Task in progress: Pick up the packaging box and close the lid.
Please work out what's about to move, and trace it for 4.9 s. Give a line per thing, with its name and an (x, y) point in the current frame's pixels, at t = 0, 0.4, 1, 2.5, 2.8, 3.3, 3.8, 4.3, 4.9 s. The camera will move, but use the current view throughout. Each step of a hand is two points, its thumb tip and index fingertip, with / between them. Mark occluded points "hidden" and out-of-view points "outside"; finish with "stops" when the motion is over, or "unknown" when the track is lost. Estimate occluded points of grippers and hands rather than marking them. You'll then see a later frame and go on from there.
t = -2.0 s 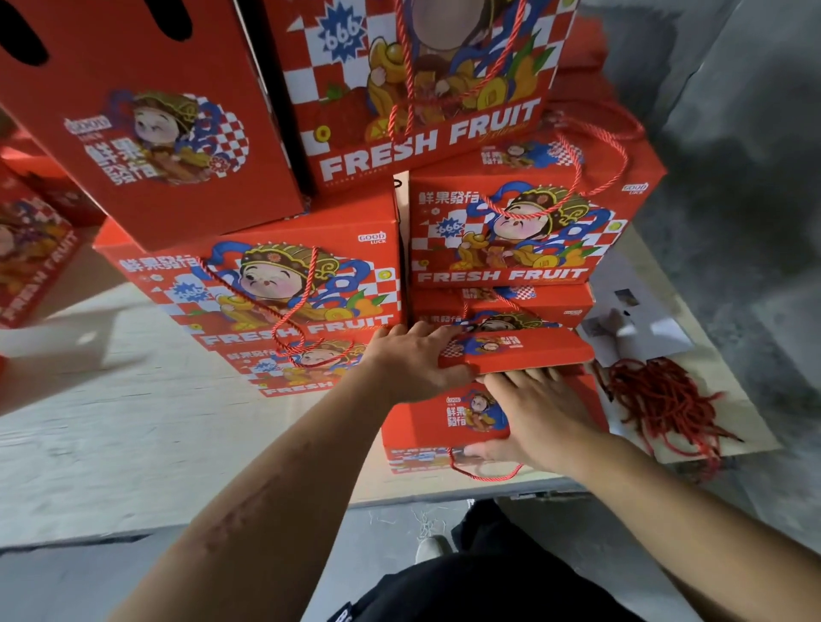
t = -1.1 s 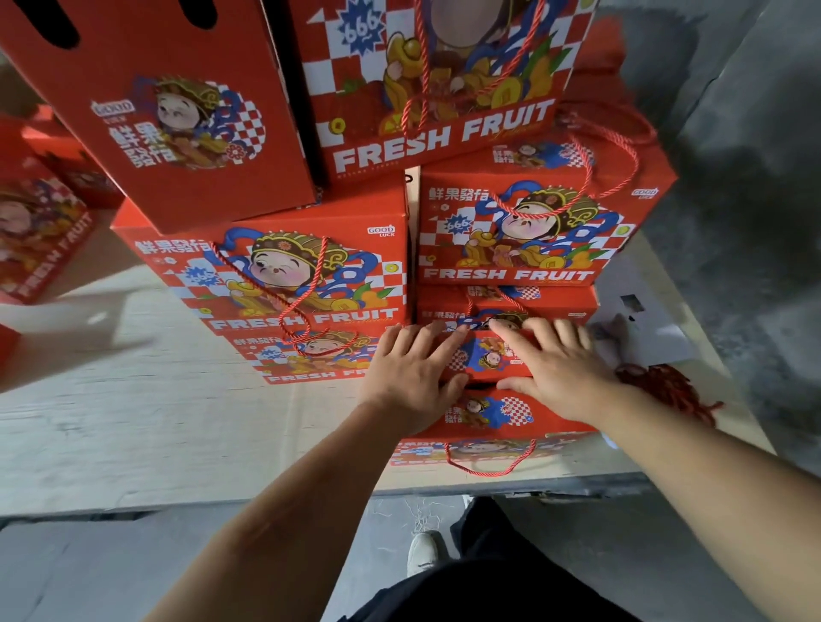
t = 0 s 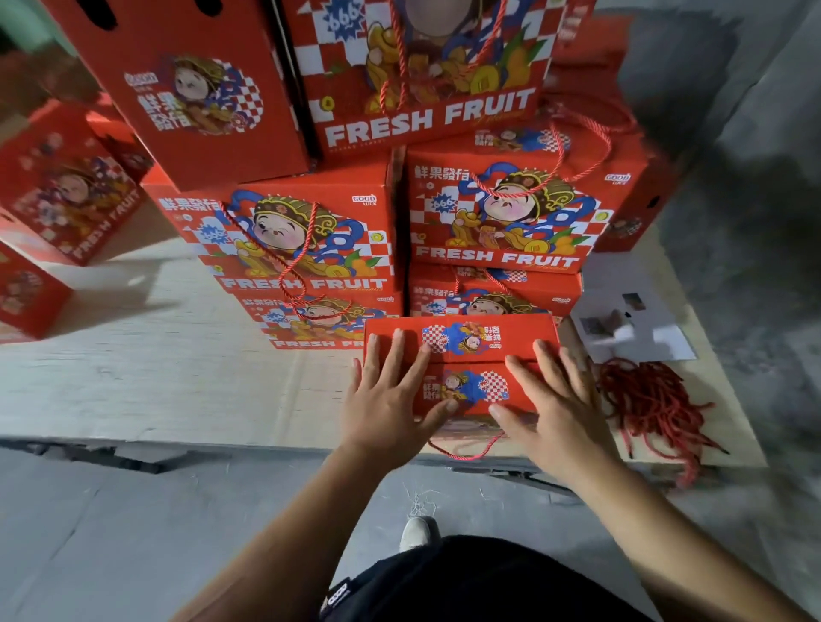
red fruit gift box with rope handles: (464, 368) (493, 384) (522, 431) (497, 392) (485, 371) (476, 370) (482, 355) (640, 354) outside
left hand: (455, 401)/(424, 342) (427, 367)/(393, 351) (547, 337)/(537, 370) (441, 395)/(411, 397) (407, 323)/(398, 319) (400, 337)/(388, 344) (394, 319)/(391, 323) (530, 316)/(539, 318) (760, 269)/(701, 271)
right hand: (494, 407)/(513, 356) (525, 425)/(515, 438) (515, 351)/(474, 360) (554, 311)/(576, 345) (558, 306)/(571, 340) (547, 335)/(564, 348) (559, 329)/(568, 335) (768, 340)/(760, 328) outside

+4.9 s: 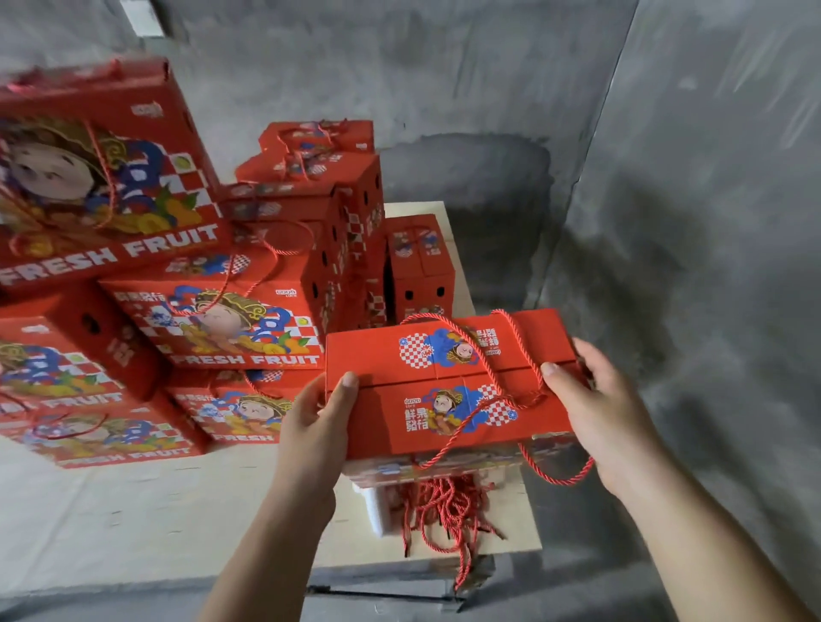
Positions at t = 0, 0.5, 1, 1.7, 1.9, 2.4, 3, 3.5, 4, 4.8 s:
red fruit gift box with rope handles: (454, 389) (455, 243) (423, 191) (424, 200) (424, 200) hidden hidden hidden hidden hidden
left hand: (347, 370)/(344, 368) (395, 242)/(380, 254) (464, 215)/(448, 224) (433, 244)/(439, 239) (394, 300)/(401, 290) outside/(31, 610) outside outside outside outside
right hand: (542, 363)/(542, 345) (508, 184)/(508, 174) (441, 158)/(429, 198) (446, 240)/(441, 233) (400, 298)/(382, 288) (66, 552)/(40, 559) outside outside outside outside

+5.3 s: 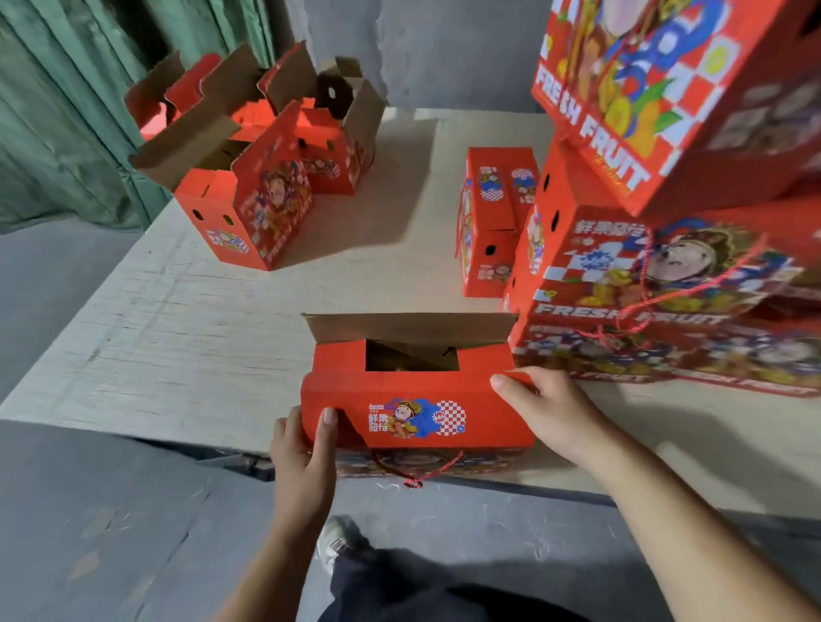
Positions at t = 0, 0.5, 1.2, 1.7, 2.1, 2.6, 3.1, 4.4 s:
red fruit gift box with rope handles: (413, 401) (561, 415) (559, 425) (561, 426) (556, 419) stops
left hand: (330, 415)/(335, 410) (496, 417)/(497, 406) (566, 462)/(524, 384) (562, 385)/(526, 326) (562, 391)/(530, 338) (562, 397)/(527, 340) (568, 392)/(529, 340) (516, 369)/(506, 349)
right hand: (495, 373)/(499, 402) (676, 390)/(674, 387) (673, 338)/(660, 354) (614, 388)/(617, 353) (607, 402)/(598, 343) (588, 412)/(605, 360) (567, 492)/(592, 415) (622, 420)/(643, 364)

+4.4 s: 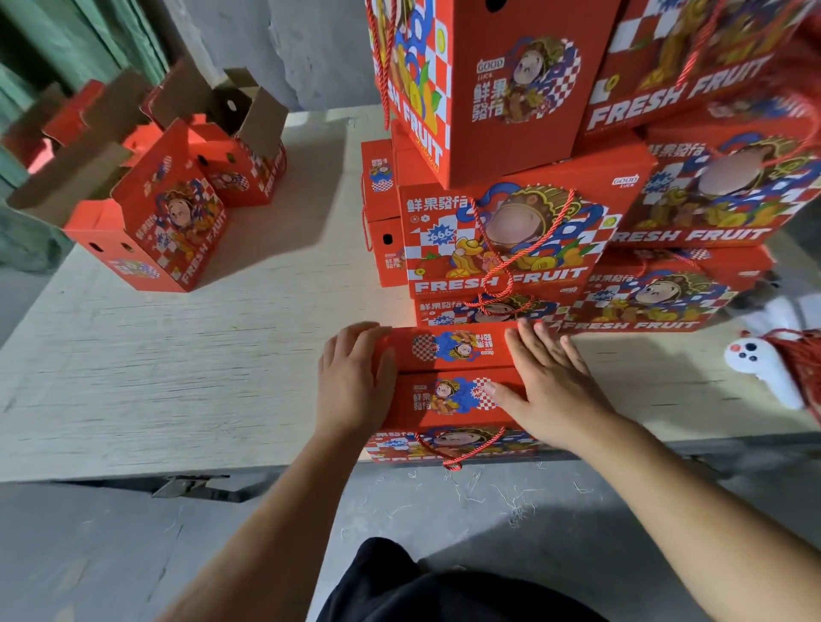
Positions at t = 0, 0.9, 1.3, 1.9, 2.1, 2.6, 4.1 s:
red fruit gift box with rope handles: (455, 387) (453, 391) (458, 393) (461, 403) (463, 398) (458, 394) (215, 343)
left hand: (389, 347)/(385, 331) (440, 428)/(415, 362) (442, 429)/(417, 361) (468, 380)/(459, 403) (451, 341)/(441, 360) (431, 342)/(416, 358) (226, 284)/(247, 287)
right hand: (488, 378)/(513, 324) (497, 442)/(518, 380) (487, 426)/(500, 429) (491, 342)/(491, 369) (501, 304)/(530, 343) (431, 323)/(422, 315) (143, 231)/(164, 237)

